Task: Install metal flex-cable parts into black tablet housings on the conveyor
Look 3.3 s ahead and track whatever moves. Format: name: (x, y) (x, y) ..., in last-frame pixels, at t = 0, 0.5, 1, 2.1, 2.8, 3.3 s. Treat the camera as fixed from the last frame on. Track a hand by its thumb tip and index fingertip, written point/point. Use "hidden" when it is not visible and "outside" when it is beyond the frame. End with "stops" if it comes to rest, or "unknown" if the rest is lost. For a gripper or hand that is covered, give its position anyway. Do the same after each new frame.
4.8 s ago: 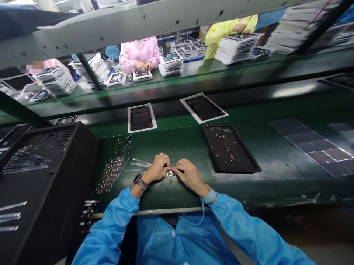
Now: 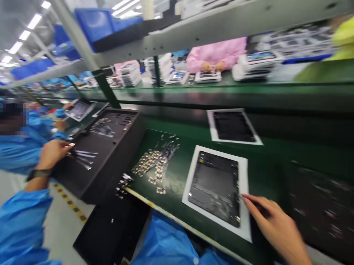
flex cable with metal connector: (77, 153) hidden hidden (231, 190) (233, 193) (234, 193)

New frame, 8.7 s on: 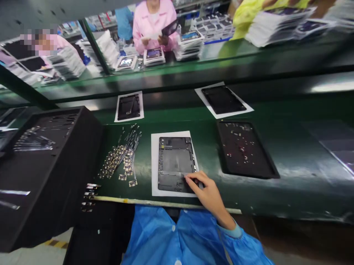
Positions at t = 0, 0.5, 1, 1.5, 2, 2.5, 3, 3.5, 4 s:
flex cable with metal connector: hidden (167, 181) (175, 162) (179, 165) (181, 165) (181, 164) (181, 165) (187, 167) (189, 168)
right hand: (186, 177)/(184, 179) (184, 181)/(183, 185) (187, 184)/(185, 187) (189, 183)/(187, 185) (188, 184)/(187, 188) (188, 185)/(188, 190) (188, 186)/(188, 191) (187, 190)/(187, 192) (187, 189)/(187, 192)

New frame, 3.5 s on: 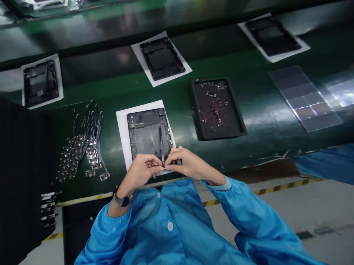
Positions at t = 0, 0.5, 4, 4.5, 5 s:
flex cable with metal connector: (161, 145) (163, 144) (68, 74) stops
flex cable with metal connector: hidden hidden outside outside (8, 205)
left hand: (164, 169)/(162, 168) (163, 168)/(162, 169) outside outside unknown

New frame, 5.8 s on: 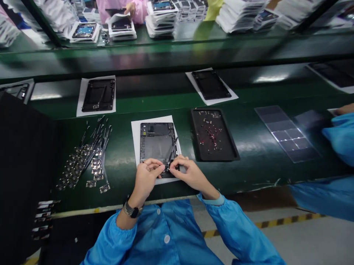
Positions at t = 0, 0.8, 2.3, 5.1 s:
flex cable with metal connector: (172, 151) (174, 150) (175, 151) (109, 100)
left hand: (167, 165)/(162, 165) (169, 166)/(163, 162) (172, 173)/(168, 165) outside

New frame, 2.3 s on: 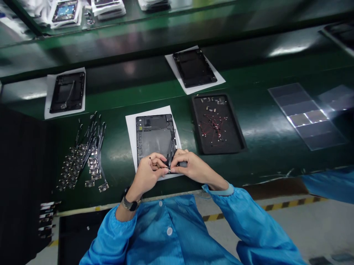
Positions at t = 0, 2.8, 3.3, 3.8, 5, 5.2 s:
black tablet housing on white sheet: (194, 68) hidden (153, 150) (153, 145) stops
flex cable with metal connector: (172, 147) (81, 98) stops
flex cable with metal connector: hidden outside outside (80, 175) (166, 152) (166, 152)
left hand: (170, 170)/(166, 161) outside unknown

